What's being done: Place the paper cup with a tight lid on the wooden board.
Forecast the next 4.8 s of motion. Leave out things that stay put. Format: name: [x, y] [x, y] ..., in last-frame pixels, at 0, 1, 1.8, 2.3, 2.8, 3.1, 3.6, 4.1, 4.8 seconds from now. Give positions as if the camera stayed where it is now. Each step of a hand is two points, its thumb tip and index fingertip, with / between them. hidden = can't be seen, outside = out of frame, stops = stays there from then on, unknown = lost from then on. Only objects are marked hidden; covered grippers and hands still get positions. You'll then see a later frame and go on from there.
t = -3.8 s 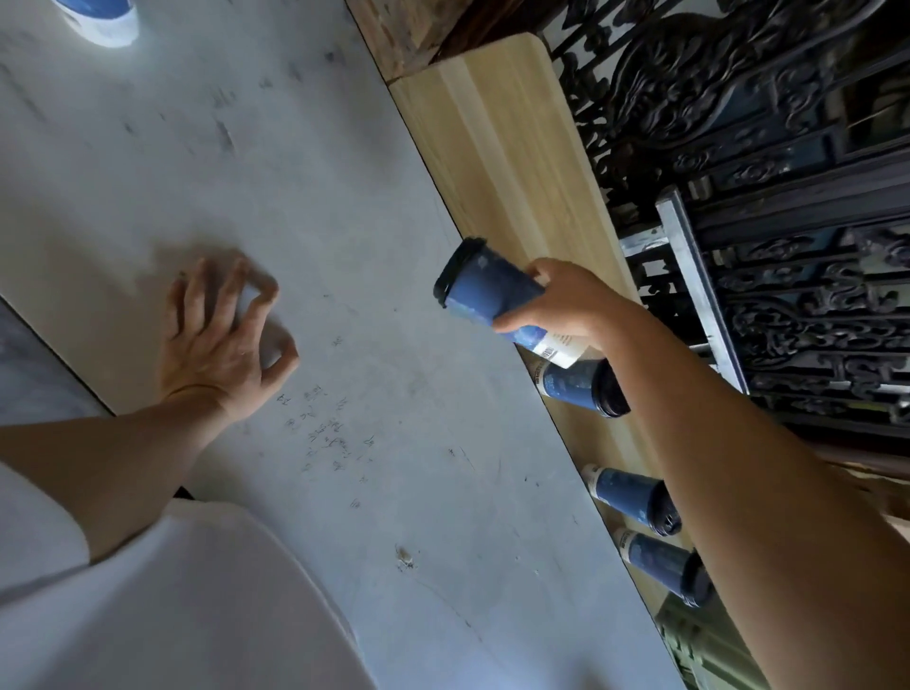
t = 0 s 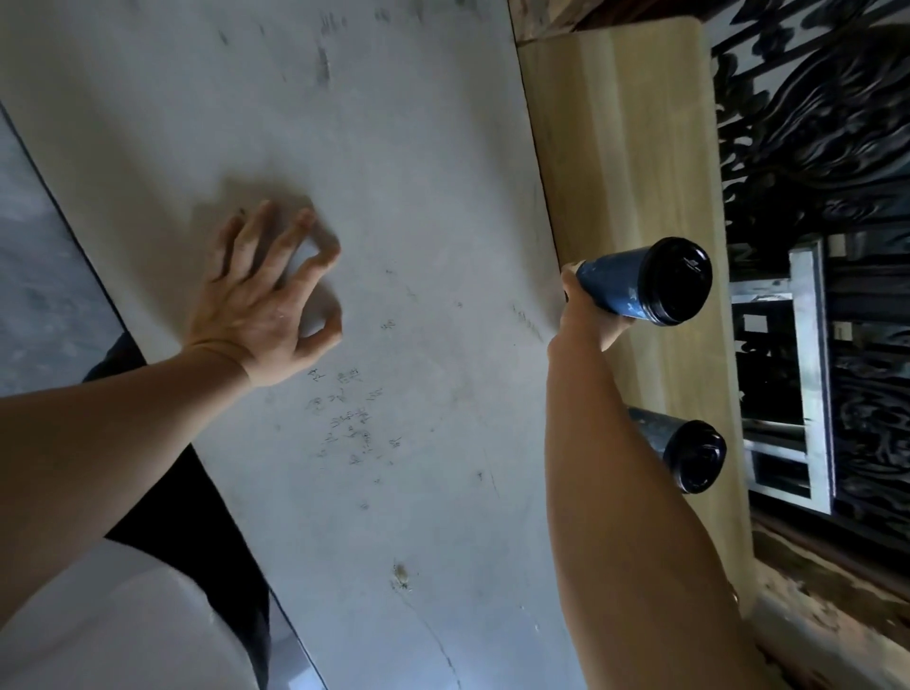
blue paper cup with black lid: outside outside outside outside [282, 2] [283, 21] [289, 28] [291, 61] [282, 45]
left hand: [334, 320]/[323, 248] [141, 221]/[200, 231] outside outside outside [195, 15]/outside outside outside outside
right hand: [618, 286]/[618, 282] [296, 318]/[344, 290] outside outside outside outside outside outside [294, 16]/outside

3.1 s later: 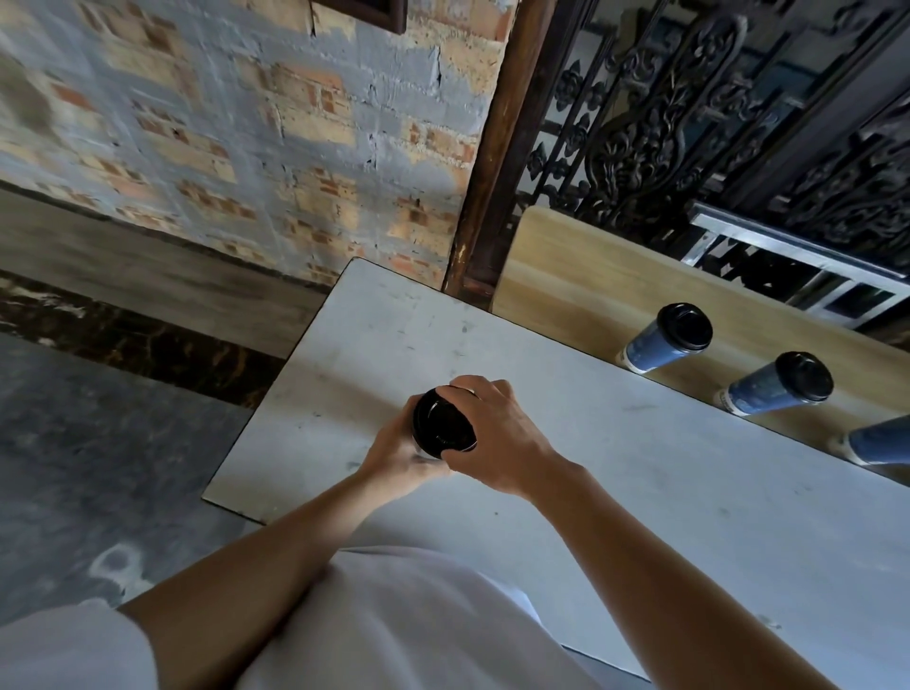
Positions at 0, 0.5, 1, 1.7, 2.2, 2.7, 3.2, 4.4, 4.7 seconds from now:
blue paper cup with black lid: [444, 424] [451, 425] [460, 434] [456, 433] [459, 433] [472, 459] [474, 451] [484, 461] [485, 460]
left hand: [453, 464]/[442, 404] [426, 423]/[429, 407] [427, 401]/[441, 416] [434, 399]/[451, 410] [427, 410]/[445, 418] [457, 416]/[452, 440] [466, 408]/[478, 411] [465, 418]/[475, 432] [467, 419]/[493, 418]
right hand: [448, 444]/[438, 386] [443, 464]/[461, 375] [498, 417]/[473, 420] [494, 430]/[475, 424] [494, 441]/[477, 434] [519, 450]/[492, 441] [518, 446]/[495, 436] [530, 455]/[503, 446] [529, 452]/[503, 446]

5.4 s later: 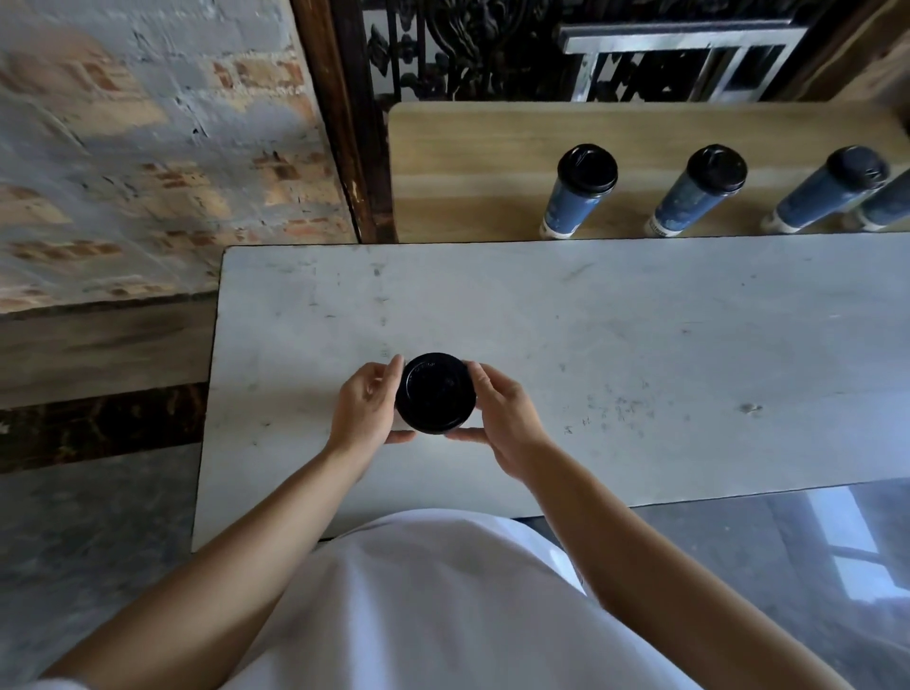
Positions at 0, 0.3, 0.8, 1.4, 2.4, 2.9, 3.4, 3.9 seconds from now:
blue paper cup with black lid: [435, 393] [436, 390] [444, 389] [471, 304] [445, 152] [435, 154] [441, 154] [431, 135]
left hand: [399, 352]/[402, 381] [403, 351]/[424, 355] [415, 359]/[434, 369] [391, 299]/[396, 321] [417, 331]/[370, 322] stops
right hand: [470, 363]/[445, 370] [470, 362]/[447, 367] [477, 378]/[456, 375] [477, 340]/[490, 300] [458, 153]/[428, 135] [445, 140]/[421, 125] [452, 142]/[435, 129] [417, 171]/[435, 150]

